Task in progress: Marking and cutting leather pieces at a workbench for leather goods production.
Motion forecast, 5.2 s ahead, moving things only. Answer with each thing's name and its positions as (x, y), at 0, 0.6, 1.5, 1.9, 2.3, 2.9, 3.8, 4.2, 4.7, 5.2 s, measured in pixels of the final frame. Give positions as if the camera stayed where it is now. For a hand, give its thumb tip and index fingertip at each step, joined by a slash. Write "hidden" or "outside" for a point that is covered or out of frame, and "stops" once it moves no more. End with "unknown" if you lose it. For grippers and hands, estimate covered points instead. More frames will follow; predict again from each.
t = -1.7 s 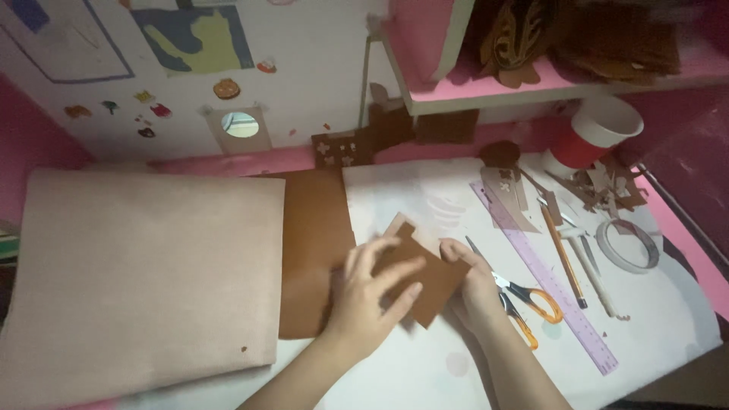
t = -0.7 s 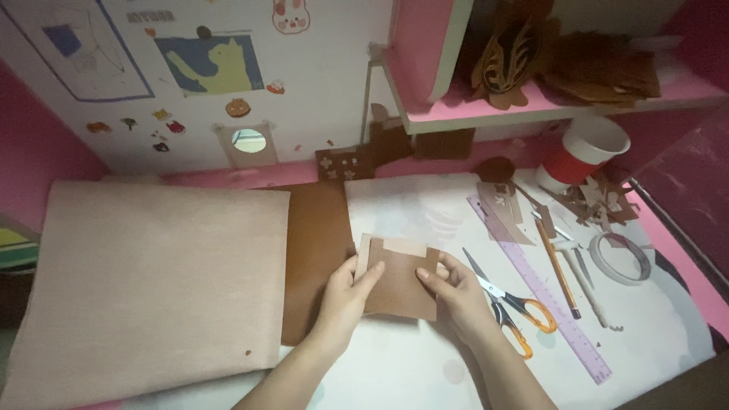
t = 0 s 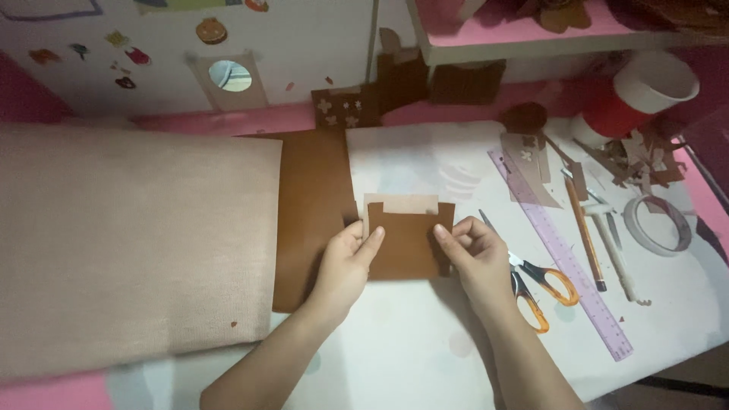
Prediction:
notched brown leather piece stacked on a beige one: (409, 240) (409, 241) (411, 246) (414, 248) (410, 250) (401, 240) (401, 235) (403, 243) (415, 259) (410, 248)
left hand: (378, 236)/(387, 240) (384, 235)/(391, 242) (389, 238)/(393, 247) (390, 242)/(397, 242) (379, 224)/(383, 254) (367, 220)/(372, 245) (369, 218)/(375, 225) (373, 224)/(369, 247) (380, 232)/(387, 253) (368, 222)/(373, 225)
right hand: (441, 230)/(445, 241) (431, 234)/(452, 225) (441, 224)/(443, 228) (448, 221)/(443, 226) (446, 224)/(439, 228) (437, 232)/(430, 225) (435, 231)/(429, 223) (447, 228)/(429, 227) (453, 221)/(437, 234) (450, 235)/(442, 221)

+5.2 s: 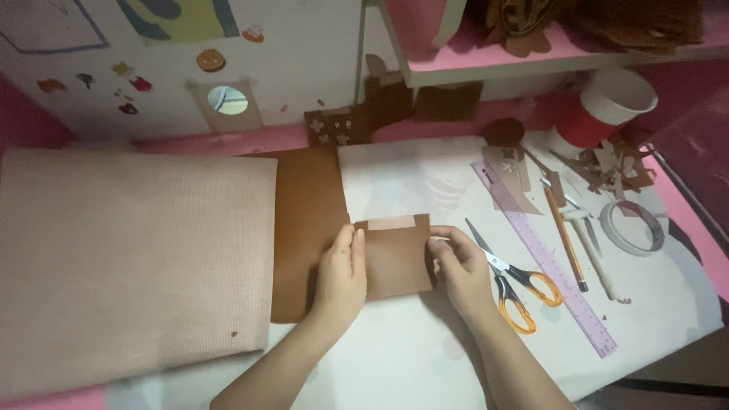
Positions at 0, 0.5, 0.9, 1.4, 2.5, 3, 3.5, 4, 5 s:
notched brown leather piece stacked on a beige one: (396, 256) (401, 256) (418, 254) (412, 255) (404, 288) (403, 276) stops
left hand: (356, 233)/(362, 235) (363, 235)/(372, 233) (375, 260)/(387, 250) (383, 248)/(384, 226) (367, 282)/(368, 263) (419, 326)/(406, 270) (410, 302)/(412, 273) (404, 303)/(406, 273) (392, 272)/(381, 228)
right hand: (434, 243)/(426, 231) (437, 257)/(430, 242) (463, 270)/(456, 260) (455, 261)/(449, 245) (446, 281)/(455, 268) (411, 299)/(419, 254) (414, 296)/(426, 252) (428, 299)/(427, 262) (423, 260)/(429, 232)

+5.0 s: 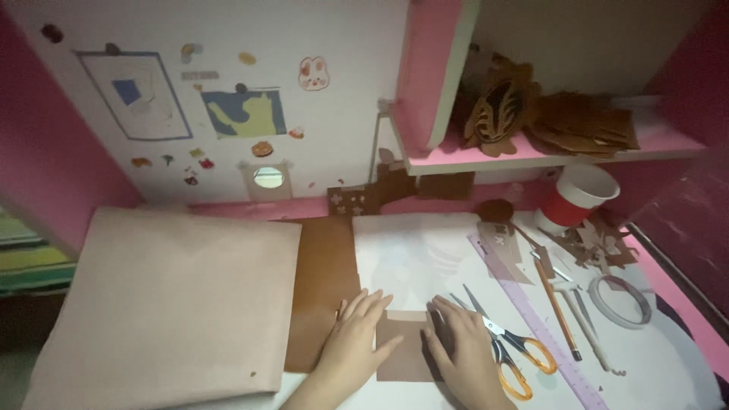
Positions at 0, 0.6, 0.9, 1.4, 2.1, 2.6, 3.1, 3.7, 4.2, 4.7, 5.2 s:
notched brown leather piece stacked on a beige one: (406, 346) (406, 346) (406, 346) (406, 353) (413, 346) (409, 342) (411, 333) (415, 324) stops
orange and black scissors: (502, 337) (502, 337) (502, 337) (502, 337) (502, 337) (502, 337) (502, 337) (507, 348) (515, 364) (503, 341) (505, 350)
left hand: (398, 341)/(390, 299) (395, 346)/(395, 299) (397, 347)/(394, 299) (396, 351)/(391, 312) (395, 332)/(391, 289) (389, 331)/(385, 319) (386, 315)/(385, 298) (399, 322)/(409, 307) (400, 321)/(409, 313) stops
right hand: (427, 332)/(432, 306) (430, 332)/(434, 308) (430, 333)/(435, 312) (429, 338)/(436, 315) (448, 336)/(455, 315) (451, 342)/(460, 317) (517, 287)/(521, 285) (492, 388)/(513, 347) (506, 377)/(524, 361) (492, 348)/(509, 334) (528, 284)/(530, 287)

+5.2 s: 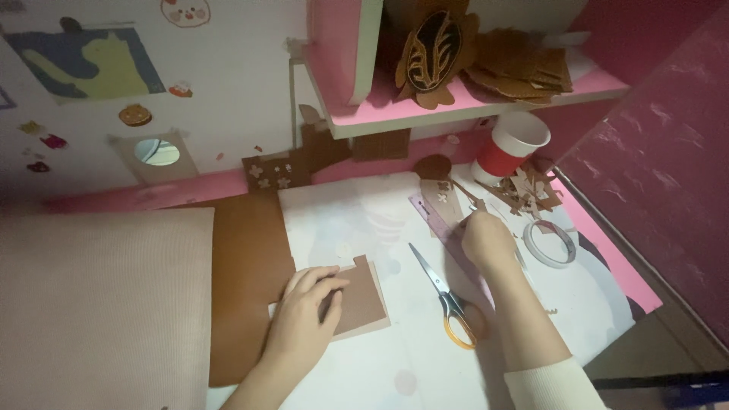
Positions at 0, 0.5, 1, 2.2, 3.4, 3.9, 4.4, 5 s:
orange pencil: (490, 254) (486, 247) (481, 241) (434, 319) (396, 274) (401, 262) (400, 272) (397, 271)
beige leather scrap with flower cutouts: (444, 205) (470, 229) (371, 305) (388, 297) (347, 311) (352, 318) stops
left hand: (337, 298)/(346, 290) (344, 295)/(349, 276) (355, 316)/(345, 277) (352, 300)/(354, 278) (362, 356)/(340, 316) (352, 355)/(338, 322) (348, 345)/(339, 334) (339, 348)/(338, 331)
right hand: (464, 234)/(466, 237) (480, 240)/(473, 228) (454, 283)/(470, 265) (398, 304)/(412, 305) (344, 259)/(346, 250) (349, 243)/(361, 259) (336, 269)/(352, 287) (332, 268)/(348, 288)

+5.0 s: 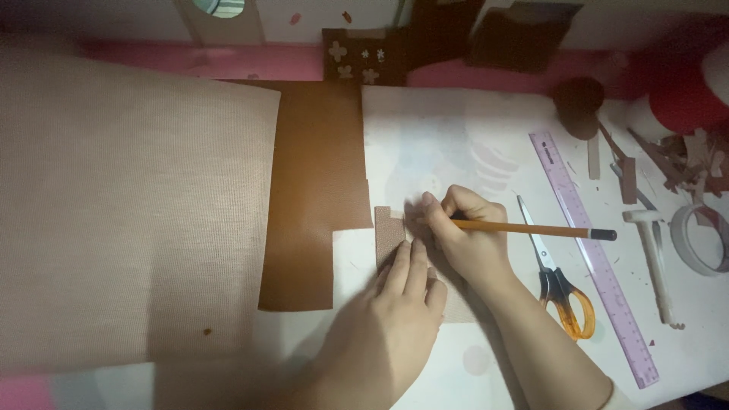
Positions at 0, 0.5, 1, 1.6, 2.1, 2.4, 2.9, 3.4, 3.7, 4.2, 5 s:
orange pencil: (519, 229) (520, 224) (525, 220) (533, 224) (522, 232) (519, 230) (520, 234) (520, 231) (523, 224) (521, 228) (532, 234)
right hand: (426, 199)/(442, 231) (429, 210)/(444, 235) (438, 216)/(454, 237) (447, 208)/(458, 230) (433, 202)/(444, 228) (428, 204)/(443, 231) (431, 202)/(442, 228) (428, 206)/(441, 234) (437, 214)/(447, 237) (431, 204)/(443, 231) (446, 210)/(455, 233)

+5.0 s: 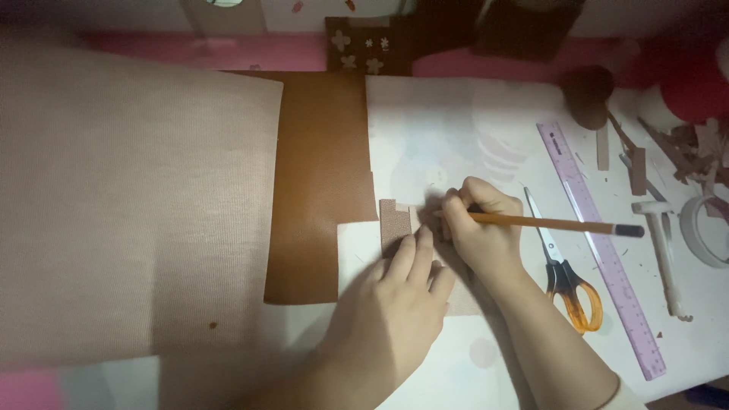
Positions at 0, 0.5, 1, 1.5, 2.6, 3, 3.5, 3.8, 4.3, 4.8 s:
orange pencil: (540, 223) (540, 219) (535, 227) (600, 235) (530, 258) (529, 255) (530, 255) (531, 251) (538, 247) (529, 252)
left hand: (431, 288)/(429, 271) (431, 286)/(433, 267) (425, 291)/(429, 271) (420, 302)/(428, 268) (429, 302)/(432, 258) (431, 299)/(427, 253) (427, 302)/(429, 258) (437, 300)/(426, 256) stops
right hand: (452, 199)/(461, 222) (453, 204)/(460, 228) (445, 194)/(455, 221) (521, 168)/(529, 190) (450, 219)/(467, 247) (452, 220)/(465, 246) (446, 221)/(463, 250) (453, 215)/(464, 243) (458, 223)/(475, 250) (450, 223)/(469, 252)

